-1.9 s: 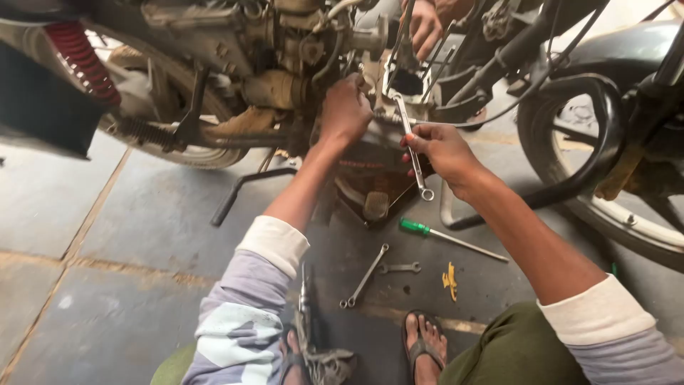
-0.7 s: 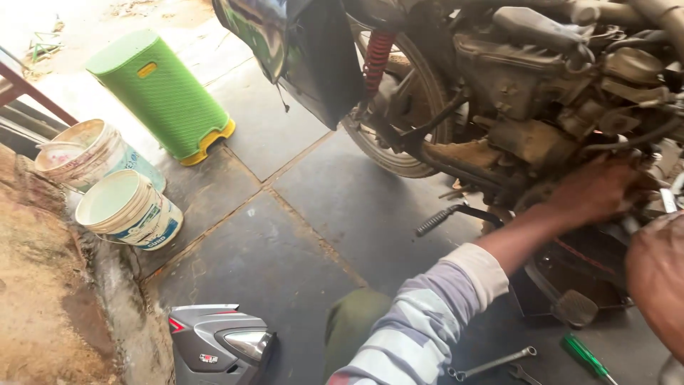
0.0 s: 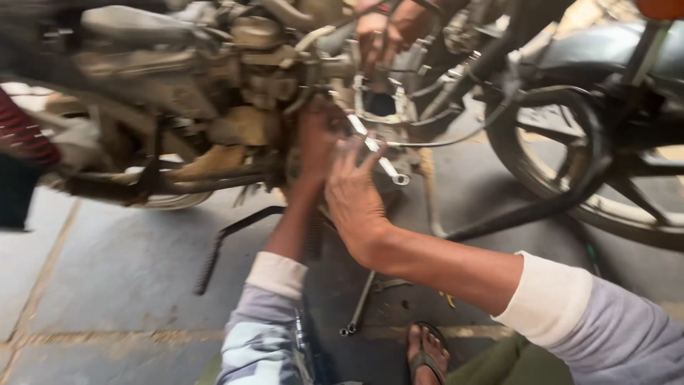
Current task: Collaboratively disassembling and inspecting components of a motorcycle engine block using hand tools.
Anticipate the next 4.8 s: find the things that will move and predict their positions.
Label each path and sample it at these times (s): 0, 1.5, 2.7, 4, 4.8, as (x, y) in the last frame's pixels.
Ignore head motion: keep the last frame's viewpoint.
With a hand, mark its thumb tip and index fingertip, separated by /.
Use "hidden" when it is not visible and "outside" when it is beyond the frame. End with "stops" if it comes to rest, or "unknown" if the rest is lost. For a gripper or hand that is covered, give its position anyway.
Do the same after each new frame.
long silver ring spanner: (373, 145) (361, 129) (384, 131) (415, 112) (455, 107)
left hand: (340, 122)/(343, 116) (345, 120)/(349, 107) (349, 119)/(348, 108) (356, 108)/(348, 102) (360, 93)/(350, 113)
right hand: (354, 180)/(349, 134) (370, 166)/(366, 132) (411, 160)/(397, 128) (442, 135)/(432, 108) (429, 153)/(415, 161)

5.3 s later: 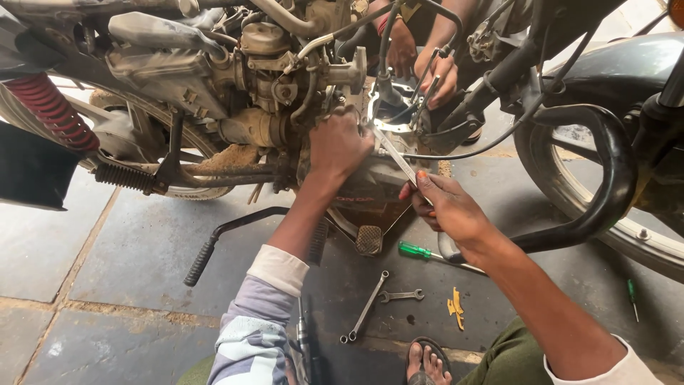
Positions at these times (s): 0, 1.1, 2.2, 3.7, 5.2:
long silver ring spanner: (403, 165) (410, 147) (407, 150) (409, 151) (402, 149)
left hand: (364, 124)/(354, 127) (359, 123)/(354, 137) (363, 125)/(352, 144) (370, 122)/(360, 134) (341, 118)/(342, 112)
right hand: (421, 172)/(405, 199) (431, 170)/(414, 188) (427, 174)/(414, 192) (433, 176)/(420, 193) (421, 175)/(411, 191)

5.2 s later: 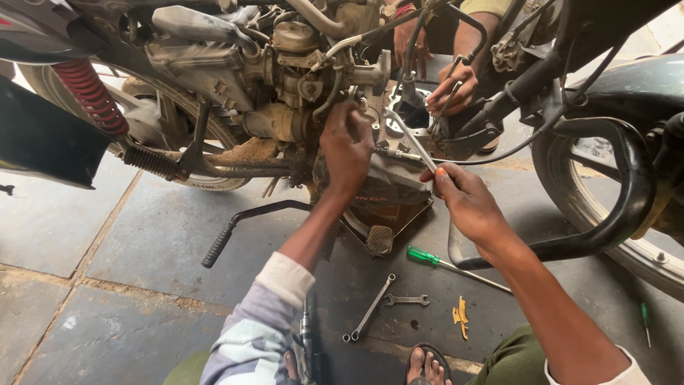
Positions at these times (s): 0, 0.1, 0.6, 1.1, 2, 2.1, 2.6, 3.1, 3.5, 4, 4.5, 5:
long silver ring spanner: (418, 148) (409, 149) (363, 137) (338, 137) (345, 139) (346, 135) (355, 131) (358, 124) (330, 136) (320, 128) stops
left hand: (360, 114)/(362, 109) (349, 127)/(351, 123) (348, 154)/(324, 116) (340, 147)/(328, 115) (340, 155)/(327, 129) (337, 158)/(327, 125) (342, 156)/(326, 128) (332, 156)/(321, 117) (341, 144)/(324, 118) (337, 154)/(328, 137) (329, 146)/(328, 135) (338, 150)/(316, 115)
right hand: (435, 174)/(424, 189) (427, 168)/(414, 181) (385, 165)/(375, 138) (353, 169)/(355, 141) (339, 145)/(372, 132) (343, 144)/(373, 126) (363, 139)/(386, 132) (377, 144)/(375, 124) (340, 167)/(334, 138) (332, 159)/(330, 142) (307, 163)/(296, 171) (323, 172)/(324, 166)

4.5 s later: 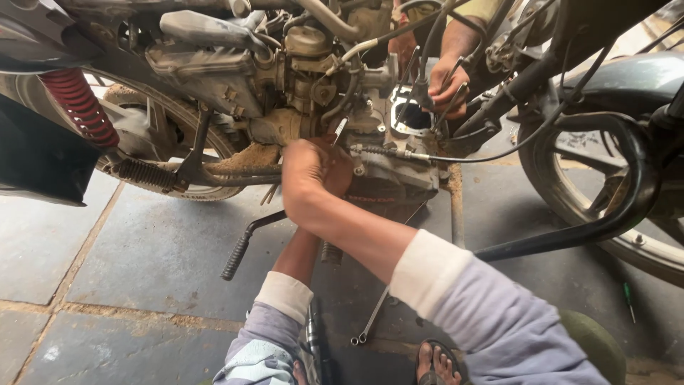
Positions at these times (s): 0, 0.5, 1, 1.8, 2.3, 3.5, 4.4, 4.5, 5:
long silver ring spanner: (338, 133) (345, 128) (379, 117) (428, 165) (431, 171) (403, 274) (407, 268) stops
left hand: (345, 144)/(344, 133) (356, 148)/(333, 113) (352, 154)/(337, 117) (360, 118)/(361, 123) (354, 114)/(354, 117) (351, 116)/(352, 116) (364, 128)/(357, 116) (356, 118)/(355, 117) (352, 117)/(351, 115)
right hand: (323, 162)/(312, 171) (346, 169)/(347, 164) (418, 142)/(404, 116) (442, 185)/(434, 193) (449, 189)/(441, 195) (423, 270)/(423, 269) (428, 263)/(424, 263) stops

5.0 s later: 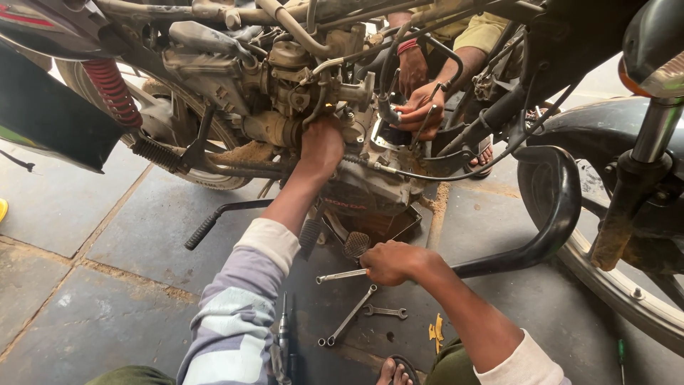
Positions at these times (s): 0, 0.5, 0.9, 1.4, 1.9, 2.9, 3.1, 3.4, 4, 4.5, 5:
long silver ring spanner: (353, 273) (355, 273) (355, 272) (355, 273) (355, 272) (355, 271) (352, 272) (356, 273) (357, 266) (354, 247) (381, 183)
left hand: (334, 129)/(335, 128) (331, 131)/(333, 129) (330, 132)/(333, 127) (332, 129)/(335, 126) (334, 127)/(335, 127) (335, 135)/(335, 131) (332, 130)/(334, 127) (335, 131)/(338, 127) (315, 132)/(318, 138) (345, 125)/(341, 119) (347, 118)/(342, 127)
right hand: (373, 271)/(373, 274) (374, 271)/(374, 273) (374, 271)/(375, 272) (375, 272)/(375, 273) (375, 271)/(376, 272) (375, 271)/(378, 271) (374, 271)/(378, 273) (377, 273)/(380, 276) (378, 268)/(379, 267) (378, 254)/(381, 261) (396, 198)/(400, 216)

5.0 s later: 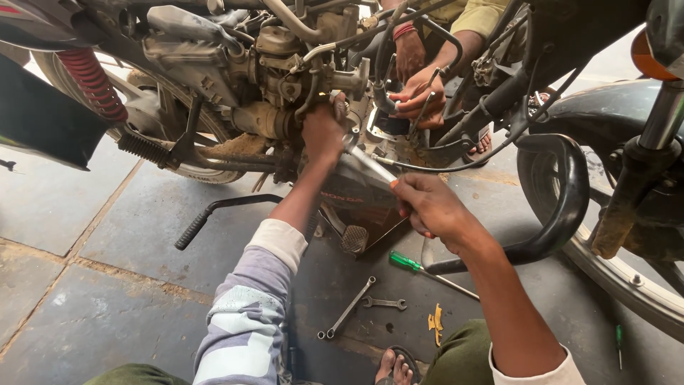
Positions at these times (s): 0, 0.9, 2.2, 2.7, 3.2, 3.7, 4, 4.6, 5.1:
long silver ring spanner: (381, 171) (339, 120) (336, 114) (335, 119) (335, 114) (333, 113) (341, 118) (347, 112) (347, 108)
left hand: (344, 104)/(339, 114) (355, 121)/(345, 117) (328, 115)/(330, 96) (328, 114)/(330, 101) (318, 118)/(329, 97) (317, 116)/(327, 99) (318, 117)/(327, 99) (320, 109)/(323, 115) (328, 126)/(328, 111)
right hand: (397, 186)/(401, 204) (343, 148)/(350, 125) (343, 141)/(344, 118) (346, 140)/(348, 119) (347, 133)/(351, 117) (344, 129)/(354, 121) (366, 127)/(364, 115) (370, 125)/(360, 103) (375, 111)/(351, 98)

